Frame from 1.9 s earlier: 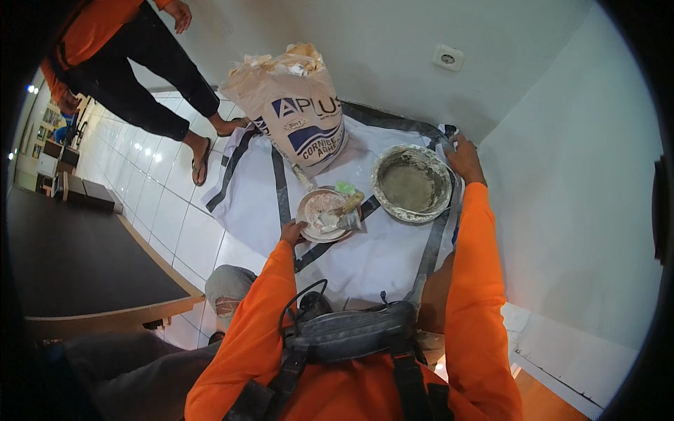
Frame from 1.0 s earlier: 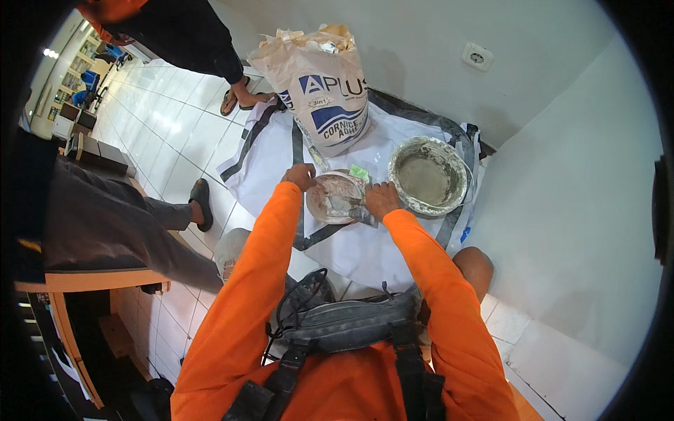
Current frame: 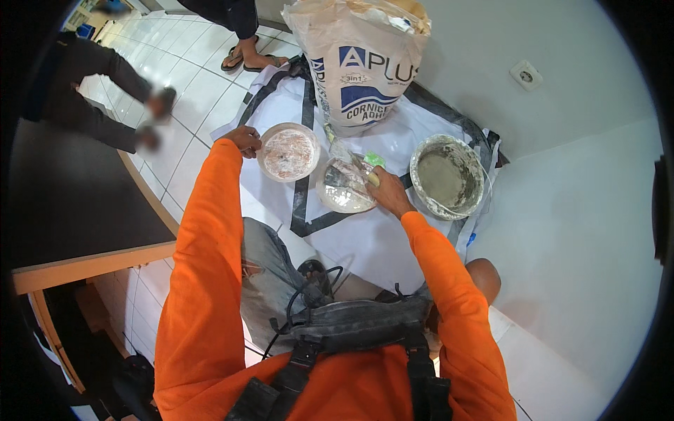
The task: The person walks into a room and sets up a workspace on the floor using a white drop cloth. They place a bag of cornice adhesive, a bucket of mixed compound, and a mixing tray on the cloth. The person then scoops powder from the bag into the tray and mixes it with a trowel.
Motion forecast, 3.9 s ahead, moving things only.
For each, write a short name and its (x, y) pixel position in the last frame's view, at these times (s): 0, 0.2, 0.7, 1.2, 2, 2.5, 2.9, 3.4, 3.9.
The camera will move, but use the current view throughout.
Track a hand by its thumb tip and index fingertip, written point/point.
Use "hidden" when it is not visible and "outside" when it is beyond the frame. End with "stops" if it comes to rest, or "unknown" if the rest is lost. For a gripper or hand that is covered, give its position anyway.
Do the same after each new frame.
putty knife with yellowish handle: (360, 172) (353, 175) (349, 185) (438, 146) (418, 174) (400, 156) (359, 176) (383, 160) (408, 182)
stained wide scraper and dark putty knife bunch: (342, 178) (342, 178) (342, 178) (349, 176) (329, 150) (337, 184) (332, 191) (355, 176) (374, 193)
left hand: (260, 147)/(259, 144) (258, 158)/(256, 156) (268, 164)/(263, 161) (348, 161)/(348, 156) (312, 152)/(308, 146) (335, 193)/(334, 187) (341, 201)/(342, 196) (258, 155)/(256, 148) (308, 93)/(301, 89)
right hand: (368, 186)/(374, 175) (365, 190)/(370, 177) (362, 194)/(366, 182) (426, 186)/(437, 181) (424, 202)/(429, 195) (388, 187)/(393, 179) (357, 202)/(358, 190) (376, 190)/(382, 175) (417, 212)/(421, 193)

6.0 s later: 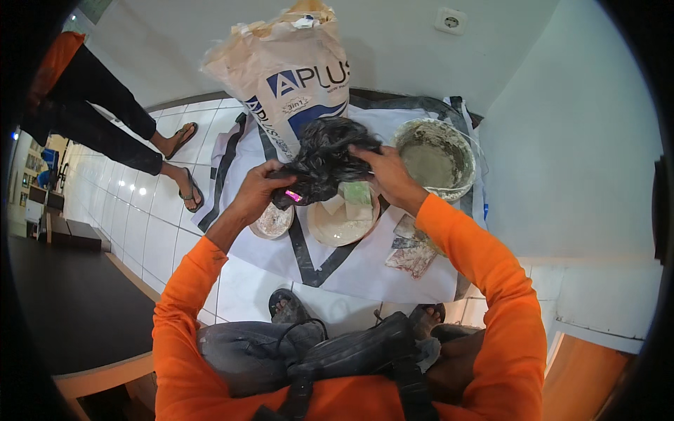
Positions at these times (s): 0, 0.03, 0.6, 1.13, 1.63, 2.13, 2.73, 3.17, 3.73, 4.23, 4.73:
large plaster-coated plate: (342, 216) (342, 216) (342, 216) (346, 214) (348, 209) (361, 194) stops
green and white sponge: (357, 199) (357, 199) (357, 199) (361, 195) (360, 190) (376, 178) stops
white-coated putty knife: (333, 203) (333, 203) (330, 197) (328, 193) (321, 189) (336, 171) stops
black plastic bag: (323, 158) (322, 161) (311, 196) (268, 183) (257, 241) (303, 235) (312, 255) (306, 256) (312, 249) (316, 255) (319, 253)
left hand: (284, 176)/(288, 169) (278, 175)/(283, 169) (294, 201)/(292, 189) (236, 165)/(242, 163) (251, 206)/(252, 212) (287, 217)/(289, 212) (270, 261)/(262, 250) (256, 258)/(268, 259) (277, 259)/(291, 247) (287, 258)/(283, 248) (290, 232)/(283, 205)
right hand: (353, 151)/(344, 153) (356, 158)/(347, 159) (334, 203)/(328, 205) (369, 215)/(381, 209) (380, 214)/(384, 203) (383, 213)/(394, 209) (358, 247)/(352, 241) (363, 241)/(357, 235) (336, 258)/(333, 242) (336, 271)/(332, 264) (436, 257)/(434, 235)

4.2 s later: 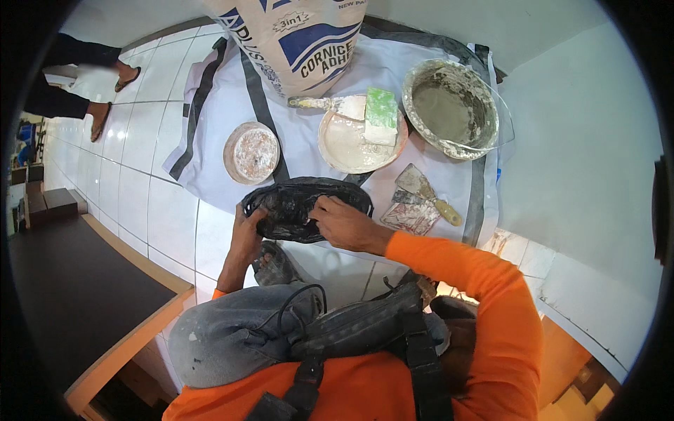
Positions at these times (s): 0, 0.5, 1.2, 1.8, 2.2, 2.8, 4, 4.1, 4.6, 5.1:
white-coated putty knife: (332, 104) (332, 104) (333, 105) (253, 184) (290, 234) (301, 231) (308, 230) (304, 231) (301, 226) (300, 234)
putty knife with yellowish handle: (428, 194) (425, 193) (449, 194) (381, 162) (298, 232) (297, 254) (320, 239) (316, 249) (317, 249) (319, 254)
left hand: (268, 211)/(263, 197) (271, 182)/(262, 147) (317, 104)/(321, 92) (252, 189)/(252, 192) (290, 239)/(294, 238) (311, 237)/(311, 232) (319, 237)/(317, 233) (316, 238)/(315, 233) (308, 235)/(308, 230) (313, 242)/(313, 237)
right hand: (326, 227)/(321, 218) (438, 216)/(439, 191) (460, 206)/(458, 199) (397, 190)/(382, 172) (346, 227)/(318, 209) (341, 258)/(328, 234) (347, 237)/(339, 222) (344, 242)/(338, 227) (341, 242)/(341, 232) (339, 248)/(333, 229)

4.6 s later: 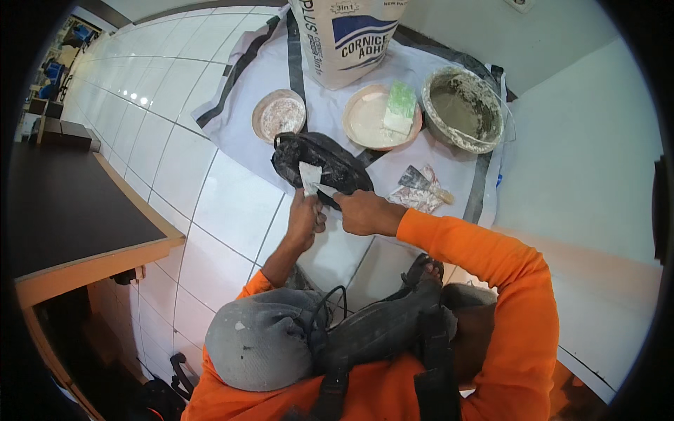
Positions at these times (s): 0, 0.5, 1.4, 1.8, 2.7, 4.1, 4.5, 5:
right hand: (346, 212)/(347, 206) (343, 217)/(340, 202) (349, 222)/(334, 199) (340, 219)/(334, 201) (330, 221)/(335, 203) (340, 219)/(333, 198) (331, 213)/(332, 197) (331, 219)/(331, 204)

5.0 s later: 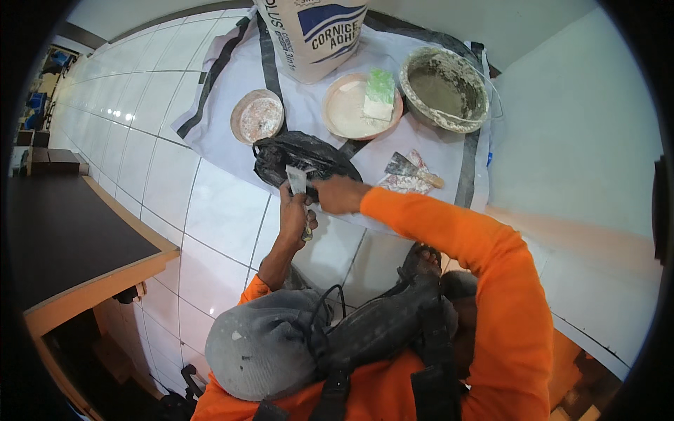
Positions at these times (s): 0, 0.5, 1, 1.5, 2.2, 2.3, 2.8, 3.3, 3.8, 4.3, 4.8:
white-coated putty knife: (299, 192) (302, 191) (307, 188) (302, 190) (305, 194) (306, 192) (307, 193) (310, 200) stops
putty knife with yellowish handle: (310, 183) (316, 184) (318, 178) (319, 172) (315, 180) (317, 186) (317, 186) (321, 190) (327, 183) (334, 185) (332, 181)
left hand: (305, 199)/(300, 182) (303, 195)/(298, 183) (315, 194)/(307, 177) (308, 195)/(303, 182) (311, 199)/(309, 183) (311, 198)/(308, 182) (312, 198)/(307, 182) (314, 206)/(312, 191) stops
right hand: (320, 209)/(318, 194) (329, 199)/(318, 186) (340, 201)/(330, 184) (336, 191)/(331, 182) (332, 200)/(328, 187) (330, 202)/(327, 188) (331, 203)/(325, 189) (332, 204)/(328, 196) (341, 196)/(336, 187) (350, 195)/(347, 188) (345, 198)/(340, 189)

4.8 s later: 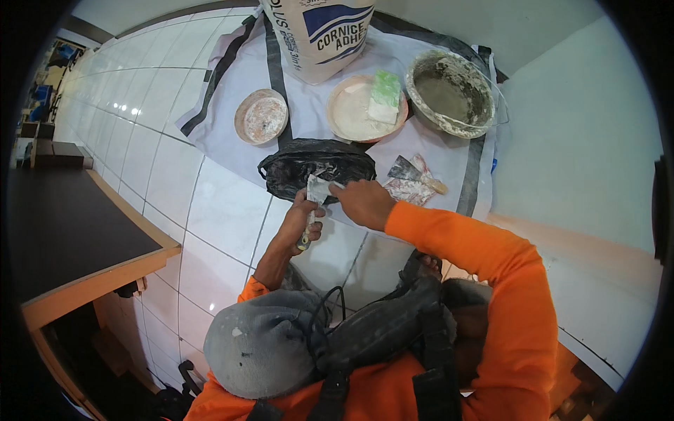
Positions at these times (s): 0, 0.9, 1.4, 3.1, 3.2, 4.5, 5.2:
putty knife with yellowish handle: (333, 185) (323, 177) (327, 183) (323, 195) (322, 183) (321, 193) (324, 177)

